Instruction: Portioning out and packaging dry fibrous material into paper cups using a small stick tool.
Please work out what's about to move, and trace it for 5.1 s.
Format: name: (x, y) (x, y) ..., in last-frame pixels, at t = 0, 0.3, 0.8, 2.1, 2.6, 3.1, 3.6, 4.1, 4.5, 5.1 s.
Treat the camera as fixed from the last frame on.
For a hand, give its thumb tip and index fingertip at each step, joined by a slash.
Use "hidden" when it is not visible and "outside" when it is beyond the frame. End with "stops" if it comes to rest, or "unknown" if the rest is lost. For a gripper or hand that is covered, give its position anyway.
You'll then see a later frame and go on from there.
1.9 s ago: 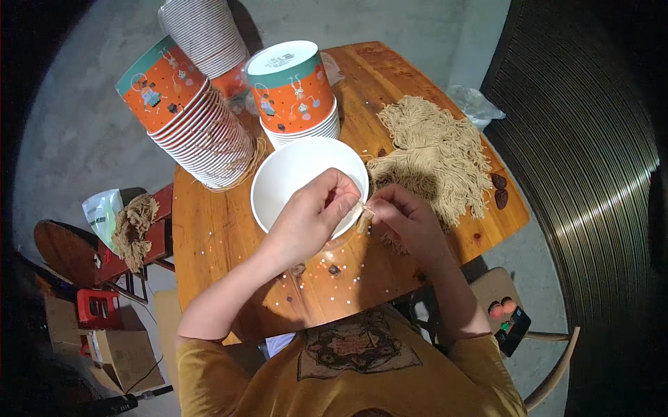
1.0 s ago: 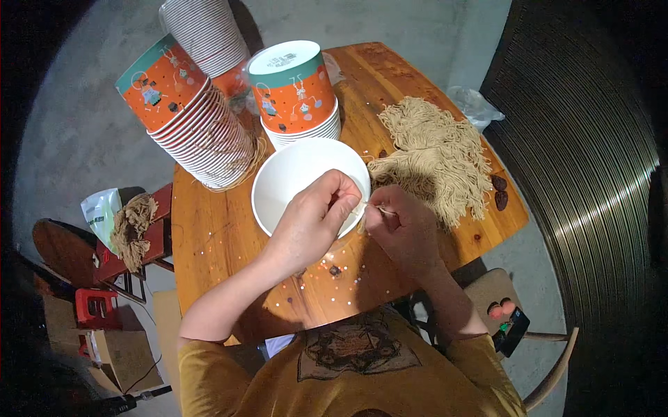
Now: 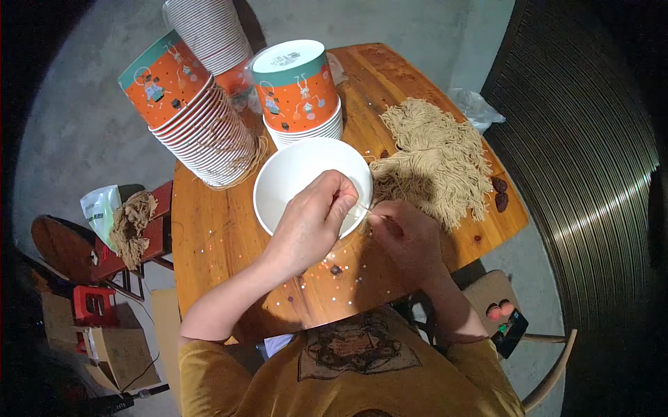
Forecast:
orange paper cup with teal band: (311, 191) (311, 190) (298, 192) (300, 185) (314, 190) (275, 192) stops
piece of tan twine: (366, 208) (371, 200) (326, 202) (308, 181) (300, 169) (326, 152) (311, 193) (325, 196) (316, 209) (302, 189)
left hand: (350, 199)/(342, 197) (349, 225)/(332, 215) (291, 244)/(283, 237) (299, 237)/(292, 227) (254, 224)/(257, 216) (223, 188)/(224, 187) (337, 237)/(337, 214) (338, 257)/(337, 259) (340, 256)/(321, 260) (267, 222)/(273, 204)
right hand: (372, 220)/(378, 214) (386, 207)/(388, 206) (339, 186)/(340, 182) (317, 151)/(327, 151) (323, 137)/(325, 142) (438, 146)/(428, 129) (346, 223)/(347, 210) (363, 219)/(365, 206) (351, 251)/(344, 242) (352, 197)/(348, 202)

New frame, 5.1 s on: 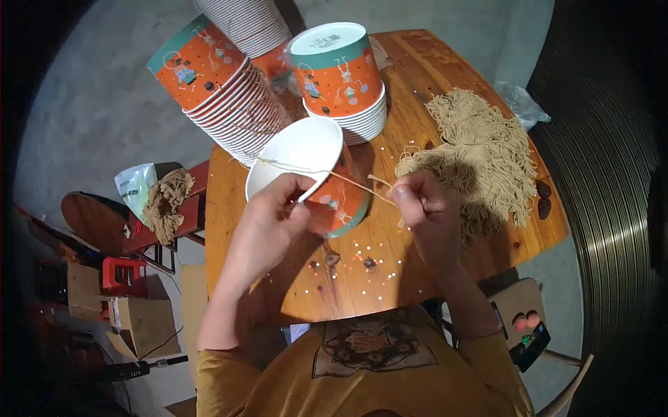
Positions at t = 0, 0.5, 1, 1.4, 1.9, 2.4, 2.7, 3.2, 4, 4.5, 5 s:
orange paper cup with teal band: (311, 182) (303, 181) (302, 196) (306, 198) (313, 193) (313, 194) (312, 194) (313, 194) (307, 187) stops
piece of tan twine: (342, 178) (317, 166) (329, 159) (340, 161) (359, 160) (357, 161) (359, 163) (363, 163) (352, 161) (354, 158) (349, 153)
left hand: (303, 209)/(311, 191) (278, 192)/(292, 167) (281, 197)/(290, 179) (300, 216)/(303, 199) (315, 220)/(318, 203) (321, 226)/(328, 192) (323, 228)/(332, 191) (331, 229)/(343, 182) (336, 215)/(337, 210) (333, 215)/(324, 184) (335, 220)/(332, 182)
right hand: (394, 190)/(390, 195) (351, 187)/(354, 184) (340, 192)/(339, 187) (337, 215)/(340, 207) (351, 215)/(354, 212) (354, 214)/(359, 218) (356, 214)/(360, 219) (362, 222)/(366, 224) (353, 216)/(361, 209) (353, 207)/(360, 197) (353, 205)/(358, 197)

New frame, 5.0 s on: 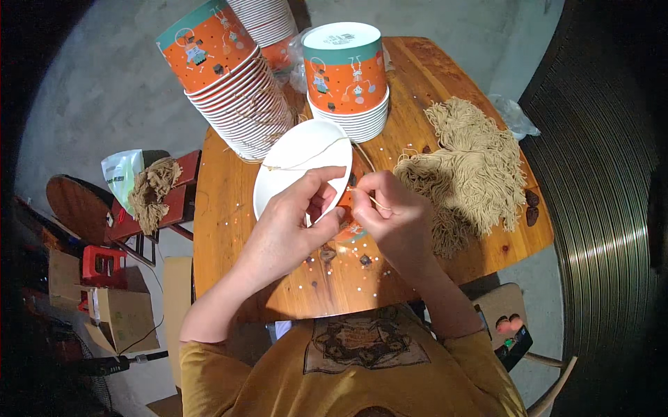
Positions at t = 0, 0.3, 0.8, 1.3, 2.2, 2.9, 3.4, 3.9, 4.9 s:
orange paper cup with teal band: (313, 182) (317, 182) (328, 185) (343, 188) (352, 186) (348, 184) (349, 184) (349, 184) (367, 158)
piece of tan twine: (358, 149) (357, 146) (359, 160) (398, 174) (402, 178) (406, 189) (393, 203) (405, 198) (388, 163)
left hand: (340, 215)/(338, 176) (346, 205)/(351, 191) (366, 198)/(358, 199) (389, 174)/(390, 183) (406, 198)/(408, 200) (401, 189)/(402, 192) (398, 196)/(401, 188) (399, 207)/(400, 188) (393, 212)/(399, 195)
right hand: (358, 200)/(364, 193) (365, 201)/(371, 193) (387, 219)/(394, 214) (409, 206)/(416, 205) (395, 162)/(397, 166) (413, 198)/(419, 192) (403, 211)/(406, 200) (418, 193)/(417, 183) (403, 201)/(402, 192)

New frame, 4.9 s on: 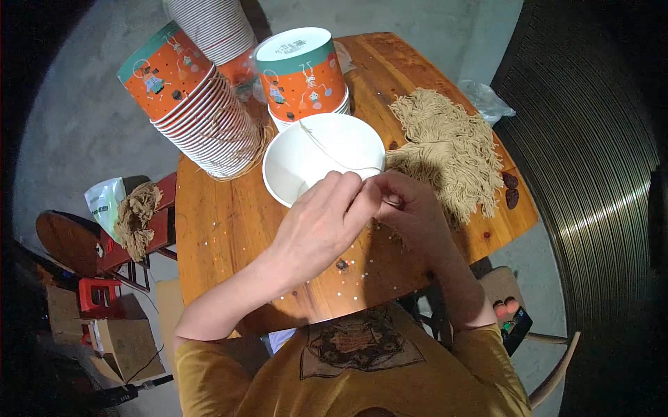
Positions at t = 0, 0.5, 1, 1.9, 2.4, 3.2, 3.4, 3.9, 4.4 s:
piece of tan twine: (347, 167) (358, 169) (350, 169) (351, 169) (352, 168) (357, 168) (358, 171) (364, 185) (367, 195)
left hand: (356, 215)/(359, 198) (342, 196)/(346, 179) (348, 200)/(342, 195) (344, 200)/(338, 196) (348, 201)/(342, 193) (351, 194)/(345, 171) (351, 193)/(345, 171) (355, 198)/(352, 178) (353, 198)/(353, 177)
right hand: (367, 203)/(366, 193) (366, 197)/(369, 196) (365, 199)/(369, 197) (360, 204)/(371, 198) (364, 204)/(373, 199) (370, 199)/(371, 188) (372, 201)/(370, 195) (369, 195)/(373, 198) (377, 193)/(373, 189)

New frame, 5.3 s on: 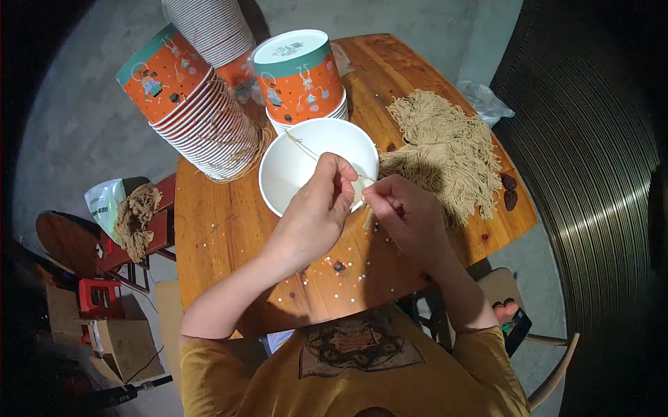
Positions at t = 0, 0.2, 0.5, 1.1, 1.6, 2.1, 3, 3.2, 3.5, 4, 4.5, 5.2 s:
piece of tan twine: (362, 182) (364, 177) (366, 178) (365, 178) (369, 182) (372, 178) (370, 176) (370, 175) (370, 177) (366, 181) (345, 148) (334, 168)
left hand: (351, 193)/(346, 180) (350, 190)/(344, 178) (351, 192)/(345, 178) (354, 196)/(348, 181) (358, 203)/(355, 194) (363, 204)/(355, 200) unknown
right hand: (373, 197)/(376, 194) (377, 193)/(378, 189) (381, 191)/(380, 187) (371, 207)/(375, 194) (376, 206)/(381, 194) (389, 198)/(385, 192) (378, 207)/(384, 195) (380, 206)/(385, 194) (388, 201)/(391, 198) (371, 209)/(380, 195) (393, 195)/(395, 189) (353, 171)/(355, 165)

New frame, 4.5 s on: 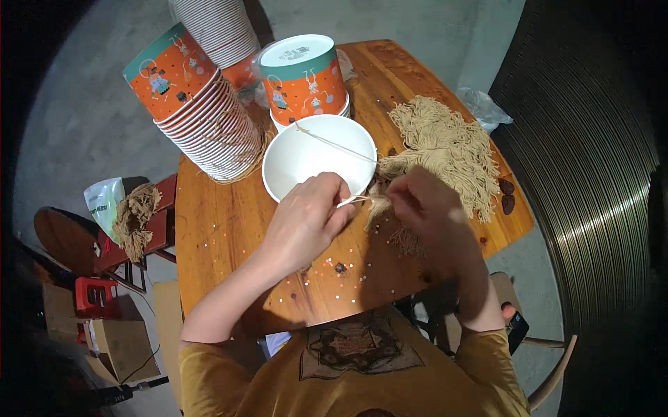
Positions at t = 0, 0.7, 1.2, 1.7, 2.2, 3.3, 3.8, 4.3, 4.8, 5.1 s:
orange paper cup with teal band: (319, 167) (327, 177) (310, 185) (219, 144) (134, 33) (165, 77) stops
piece of tan twine: (350, 151) (338, 170) (341, 143) hidden hidden hidden hidden hidden hidden hidden
orange paper cup with teal band: (303, 80) (303, 80) (303, 80) (303, 80) (303, 80) (298, 85) (294, 78) (275, 61) (288, 3) (306, 88)
left hand: (347, 206)/(335, 198) (344, 213)/(336, 219) (303, 220)/(309, 204) (174, 100)/(186, 89) (150, 45)/(105, 27) (260, 152)/(253, 141) (295, 129)/(273, 115) (283, 108)/(264, 95) (282, 108)/(254, 87) (278, 163)/(277, 131)
right hand: (395, 198)/(397, 192) (356, 174)/(359, 168) (392, 165)/(396, 156) (298, 198)/(292, 90) outside (292, 67)/(299, 61) (287, 54)/(293, 50) (281, 26)/(288, 22) outside (417, 79)/(407, 79)

